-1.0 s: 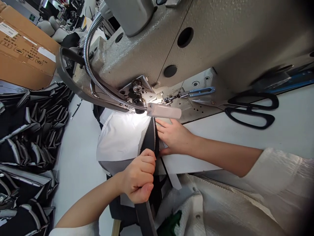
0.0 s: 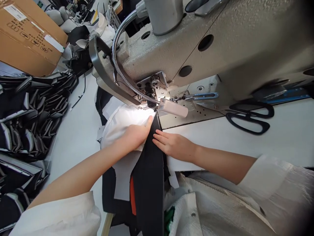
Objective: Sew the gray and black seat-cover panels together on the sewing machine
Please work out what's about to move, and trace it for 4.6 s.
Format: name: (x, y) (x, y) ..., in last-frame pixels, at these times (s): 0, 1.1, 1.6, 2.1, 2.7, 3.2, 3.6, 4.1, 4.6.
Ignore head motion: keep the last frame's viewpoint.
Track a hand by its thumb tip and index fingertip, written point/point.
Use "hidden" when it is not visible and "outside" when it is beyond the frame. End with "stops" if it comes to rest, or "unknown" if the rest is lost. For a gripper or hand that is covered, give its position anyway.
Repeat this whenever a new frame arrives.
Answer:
gray and black seat cover with orange stripe: (132, 156) (134, 156) (136, 152) (135, 157) (135, 152) (137, 155) (136, 152) (135, 150) (131, 140)
left hand: (142, 133)/(150, 117) (147, 129)/(158, 119) (151, 126)/(155, 114) (148, 133)/(152, 115) (149, 127)/(159, 115) (150, 131)/(153, 117) (151, 127)/(157, 119) (153, 120)/(156, 121) (133, 103)/(132, 101)
right hand: (161, 143)/(154, 140) (163, 152)/(152, 150) (163, 143)/(159, 141) (140, 172)/(147, 179) (165, 153)/(155, 148) (158, 145)/(152, 142) (164, 156)/(153, 145) (158, 141)/(149, 134) (159, 141)/(150, 135)

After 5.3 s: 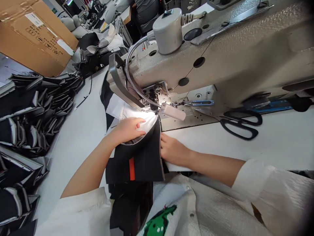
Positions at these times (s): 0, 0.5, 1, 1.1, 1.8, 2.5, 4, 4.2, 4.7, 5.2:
gray and black seat cover with orange stripe: (133, 144) (135, 145) (135, 141) (136, 141) (129, 133) (128, 126) (128, 128) (128, 126) (129, 126) (126, 123)
left hand: (144, 131)/(146, 123) (149, 129)/(148, 127) (146, 123)/(147, 123) (151, 125)/(152, 125) (150, 126)/(156, 124) (151, 119)/(154, 121) (155, 130)/(158, 124) (156, 125)/(157, 125) (150, 136)/(159, 125) (152, 125)/(160, 123)
right hand: (157, 149)/(153, 149) (162, 139)/(157, 139) unknown

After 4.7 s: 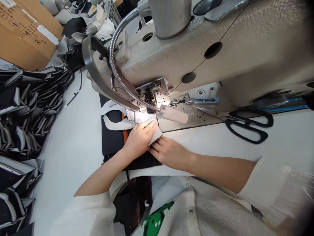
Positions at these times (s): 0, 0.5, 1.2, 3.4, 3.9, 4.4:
gray and black seat cover with orange stripe: (124, 128) (120, 124) (117, 122) hidden hidden (79, 157)
left hand: (147, 137)/(157, 125) (150, 125)/(158, 123) (146, 131)/(154, 129) unknown
right hand: (154, 150)/(149, 147) (156, 142)/(150, 139) (142, 161)/(136, 154) (141, 151)/(136, 153) (136, 156)/(134, 157) (138, 160)/(134, 161)

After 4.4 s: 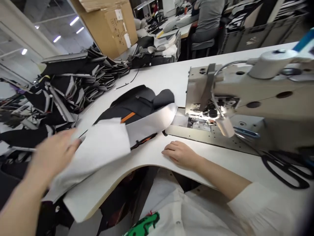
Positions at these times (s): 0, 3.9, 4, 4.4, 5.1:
gray and black seat cover with orange stripe: (125, 128) hidden hidden (131, 134) (137, 135)

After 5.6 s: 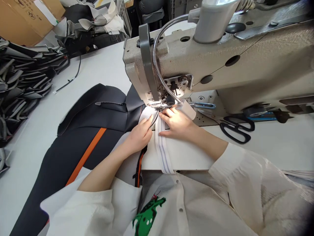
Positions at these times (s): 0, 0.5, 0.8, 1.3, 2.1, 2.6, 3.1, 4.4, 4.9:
gray and black seat cover with orange stripe: (97, 149) (98, 147) (97, 148) (98, 149) (98, 147) (101, 146) (100, 149) (107, 144) (109, 138)
white fabric strip with purple lines: (164, 147) (163, 148) (163, 148) (164, 148) (164, 149) (166, 148) (168, 148) (171, 151) (169, 148)
left hand: (149, 126)/(155, 115) (158, 132)/(158, 126) (159, 133)/(158, 125) (157, 129)/(156, 132) (157, 128)/(156, 134) (159, 123)/(158, 126) (148, 168)/(150, 144) (153, 145)/(161, 130) (158, 132)/(162, 124)
right hand: (160, 133)/(159, 114) (159, 133)/(160, 113) (161, 130)/(161, 119) (162, 121)/(158, 114) (163, 121)/(158, 115) (162, 118)/(158, 113) (160, 122)/(161, 118) (163, 125)/(157, 120) (164, 119)/(163, 119)

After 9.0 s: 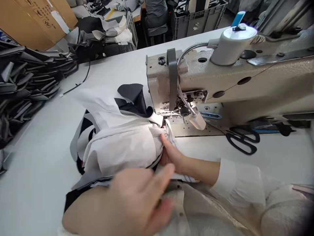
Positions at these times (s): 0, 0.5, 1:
gray and black seat cover with orange stripe: (120, 141) (116, 145) (114, 144)
white fabric strip with purple lines: (172, 139) (181, 155) (181, 154)
right hand: (160, 133)/(148, 140) (180, 134)/(175, 132) (170, 127)/(168, 127)

